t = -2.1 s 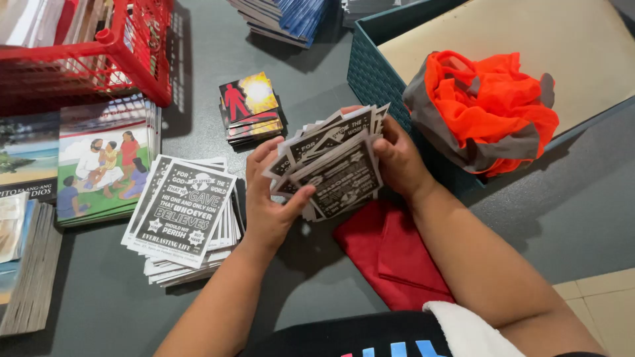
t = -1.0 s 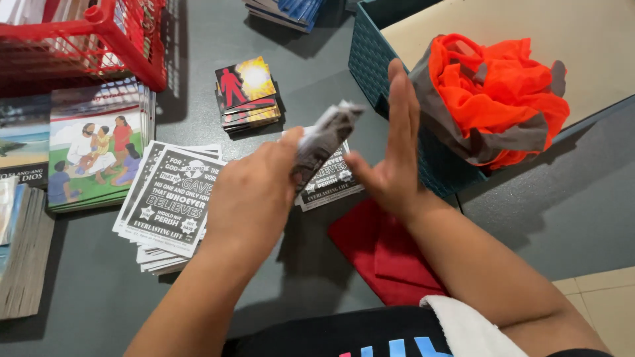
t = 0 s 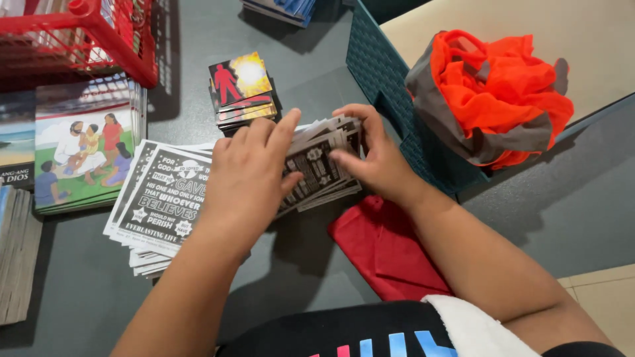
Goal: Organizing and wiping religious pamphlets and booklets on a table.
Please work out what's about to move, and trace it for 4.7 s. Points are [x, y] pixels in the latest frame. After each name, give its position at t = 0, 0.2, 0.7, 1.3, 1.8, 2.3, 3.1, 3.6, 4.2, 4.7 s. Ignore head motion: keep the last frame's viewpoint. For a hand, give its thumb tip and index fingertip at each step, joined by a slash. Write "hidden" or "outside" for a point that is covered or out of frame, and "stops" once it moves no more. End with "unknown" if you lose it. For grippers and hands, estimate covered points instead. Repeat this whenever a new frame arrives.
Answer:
bundle of black-and-white pamphlets: [317, 162] [318, 162] [309, 132] [307, 148] [303, 155] [305, 154] [296, 164] [288, 166] [361, 87] [331, 149]
left hand: [298, 179]/[295, 111] [297, 187]/[303, 122] [267, 139]/[233, 101] [281, 151]/[260, 127] [258, 137]/[256, 135] [273, 135]/[264, 136] [258, 133]/[255, 142] [260, 136]/[258, 146] [313, 182]/[318, 157] [270, 167]/[262, 142]
right hand: [334, 157]/[341, 113] [321, 182]/[332, 113] [344, 153]/[348, 132] [335, 137]/[352, 109] [348, 128]/[343, 104] [337, 133]/[344, 124] [333, 140]/[337, 132] [302, 185]/[315, 117] [390, 97]/[401, 83] [349, 130]/[360, 112]

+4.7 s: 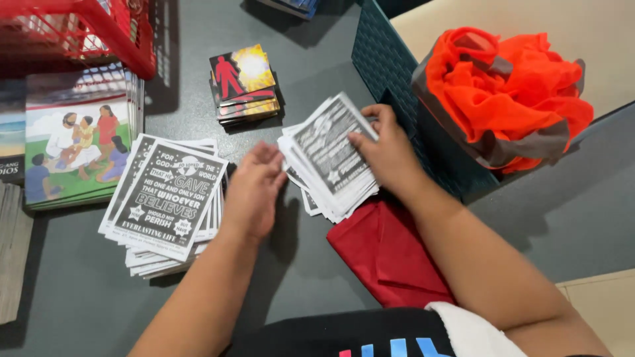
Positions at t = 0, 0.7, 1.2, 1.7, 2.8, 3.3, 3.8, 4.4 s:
bundle of black-and-white pamphlets: [332, 151] [327, 168] stops
handful of black-and-white pamphlets: hidden hidden [210, 201] [250, 197] [287, 160] [319, 99] [309, 137] [335, 136]
left hand: [269, 168]/[262, 141] [278, 191]/[261, 143] [149, 200]/[155, 220] [220, 210]/[197, 221] [228, 171]/[200, 150] [254, 129]/[256, 124] [273, 129]/[270, 110] [297, 138]/[296, 115]
right hand: [350, 132]/[362, 113] [380, 136]/[374, 122] [265, 189]/[264, 181] [278, 208]/[277, 160] [310, 152]/[297, 144] [383, 95]/[372, 72] [368, 121]/[367, 95] [370, 115]/[371, 102]

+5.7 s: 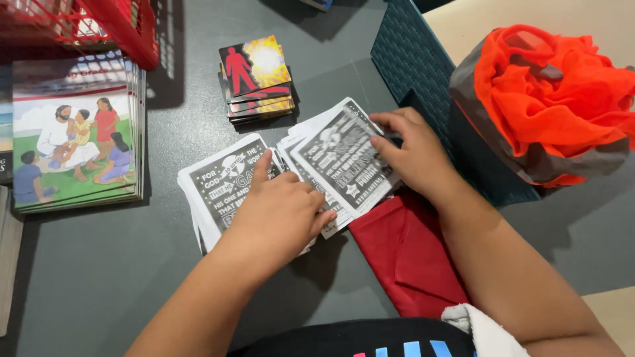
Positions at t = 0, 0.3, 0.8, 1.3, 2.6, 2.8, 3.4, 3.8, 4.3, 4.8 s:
bundle of black-and-white pamphlets: [339, 167] [333, 162] [333, 161] [339, 157] [383, 106] [369, 142] [359, 134] [358, 148] [358, 147] [349, 178]
left hand: [332, 214]/[314, 208] [329, 220]/[305, 218] [336, 217]/[312, 219] [337, 220]/[313, 216] [327, 160]/[268, 95] [327, 172]/[311, 110] [331, 163]/[259, 91] [335, 169]/[290, 110] [325, 158]/[282, 86] [192, 161]/[178, 177]
right hand: [375, 142]/[374, 121] [363, 141]/[381, 115] [345, 147]/[371, 135] [353, 141]/[359, 111] [404, 122]/[404, 86] [381, 139]/[377, 111] [379, 148]/[381, 97] [359, 155]/[367, 117] [362, 145]/[367, 102] [371, 145]/[381, 94]

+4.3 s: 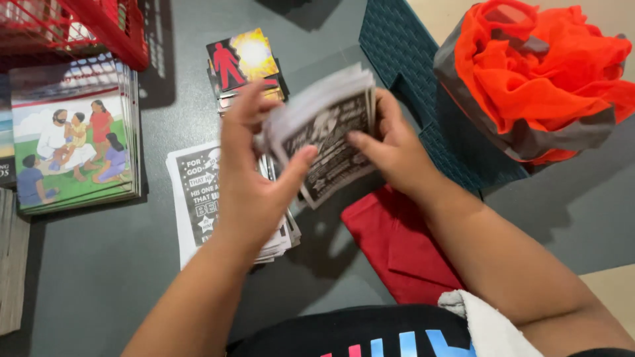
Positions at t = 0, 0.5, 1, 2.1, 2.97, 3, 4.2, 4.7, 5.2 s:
bundle of black-and-white pamphlets: [325, 137] [327, 171] [333, 173] stops
handful of black-and-white pamphlets: hidden [238, 193] [255, 174] [217, 77] [261, 101] [254, 97] [221, 88] [308, 122] [249, 104]
left hand: [308, 152]/[259, 82] [181, 163]/[168, 180] [193, 155]/[188, 179] [200, 123]/[170, 98] [243, 132]/[225, 109] [236, 131]/[214, 107] [199, 120]/[176, 99] [270, 144]/[260, 119] [213, 124]/[193, 104]
right hand: [349, 137]/[353, 94] [359, 137]/[365, 84] [269, 181]/[276, 126] [358, 143]/[355, 97] [363, 106]/[366, 93] [363, 106]/[366, 93] [357, 122]/[360, 103] [351, 117]/[356, 93] [351, 117]/[354, 91]

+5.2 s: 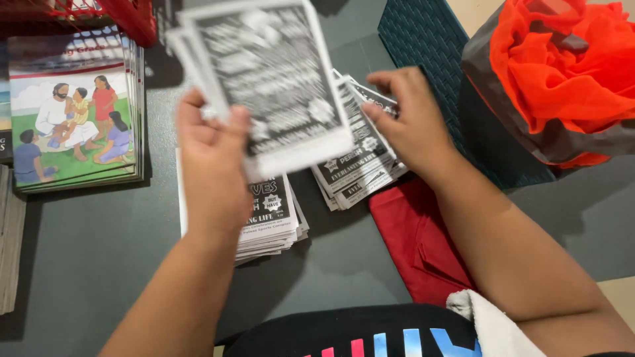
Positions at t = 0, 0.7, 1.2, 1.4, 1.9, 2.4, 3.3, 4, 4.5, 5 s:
bundle of black-and-white pamphlets: [359, 149] [343, 142] [345, 155] [346, 161] [351, 156] [347, 157] [350, 149] [352, 125] [352, 118] [346, 135]
left hand: [230, 103]/[209, 81] [315, 161]/[316, 127] [321, 161]/[324, 145] [335, 173]/[332, 152] [333, 167]/[322, 139] [331, 162]/[308, 128] [335, 169]/[321, 132] [335, 163]/[303, 123] [316, 157]/[301, 118] [331, 165]/[280, 103]
right hand: [368, 106]/[374, 79] [374, 106]/[388, 81] [356, 145]/[363, 115] [357, 142]/[376, 123] [357, 142]/[359, 110] [358, 140]/[345, 112] [363, 153]/[347, 134] [370, 129]/[363, 91] [369, 131]/[372, 84] [374, 136]/[423, 44]

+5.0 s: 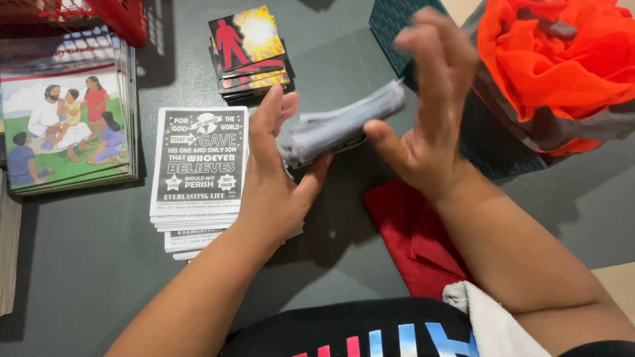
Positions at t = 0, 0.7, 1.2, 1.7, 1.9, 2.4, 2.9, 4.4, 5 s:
bundle of black-and-white pamphlets: [339, 127] [324, 123] [256, 176] [278, 178] [291, 170] hidden hidden hidden hidden
thick stack of black-and-white pamphlets: [203, 174] [203, 174] [203, 174] [269, 192] [277, 174] [339, 132] [340, 134] [298, 49] [313, 42]
left hand: [326, 158]/[273, 95] [300, 131]/[267, 87] [192, 165]/[162, 139] [238, 176]/[230, 182] [268, 171]/[250, 152] [323, 185]/[283, 94] [329, 178]/[282, 95] [182, 26]/[156, 8] [95, 56]/[36, 58]
right hand: [366, 127]/[413, 33] [353, 131]/[354, 87] [281, 147]/[291, 112] [294, 167]/[292, 134] [304, 175]/[302, 135] [359, 163]/[359, 109] [360, 172]/[390, 80] [292, 46]/outside [149, 67]/[149, 74]

